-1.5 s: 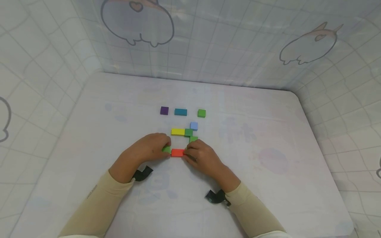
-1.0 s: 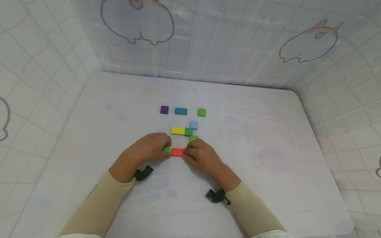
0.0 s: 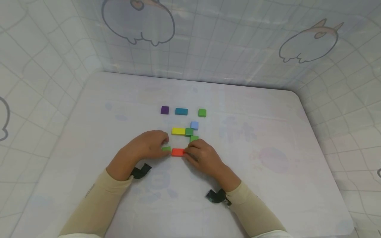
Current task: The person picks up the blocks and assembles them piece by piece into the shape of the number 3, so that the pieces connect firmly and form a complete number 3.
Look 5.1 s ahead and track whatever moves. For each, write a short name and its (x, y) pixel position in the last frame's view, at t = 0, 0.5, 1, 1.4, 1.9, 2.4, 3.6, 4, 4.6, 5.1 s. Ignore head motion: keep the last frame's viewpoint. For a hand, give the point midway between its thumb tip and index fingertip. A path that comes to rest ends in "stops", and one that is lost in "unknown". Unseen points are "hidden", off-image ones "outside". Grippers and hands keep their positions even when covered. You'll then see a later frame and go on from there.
left hand: (162, 150) (161, 134) (162, 118) (167, 112) (170, 112) (175, 114) (177, 113) (183, 114) (187, 118) (188, 120)
right hand: (178, 155) (189, 141) (200, 121) (203, 111) (200, 109) (197, 113) (192, 114) stops

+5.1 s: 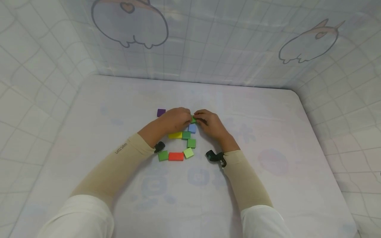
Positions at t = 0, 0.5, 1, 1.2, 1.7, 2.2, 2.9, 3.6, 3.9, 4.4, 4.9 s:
left hand: (185, 124) (178, 117) (177, 116) (176, 115) (176, 117) (177, 118) stops

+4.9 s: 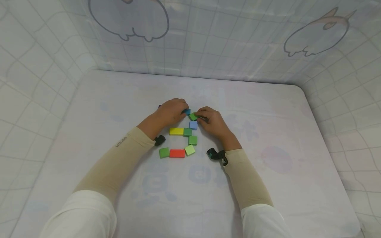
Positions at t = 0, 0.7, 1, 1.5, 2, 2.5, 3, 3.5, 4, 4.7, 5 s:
purple square block: (160, 106) (160, 106) (160, 106) (160, 106) (161, 107) (162, 108) (163, 109) (165, 111) (169, 111) stops
right hand: (190, 117) (191, 117) (191, 117) (191, 117) (191, 117) (190, 115) (185, 111) (181, 112) stops

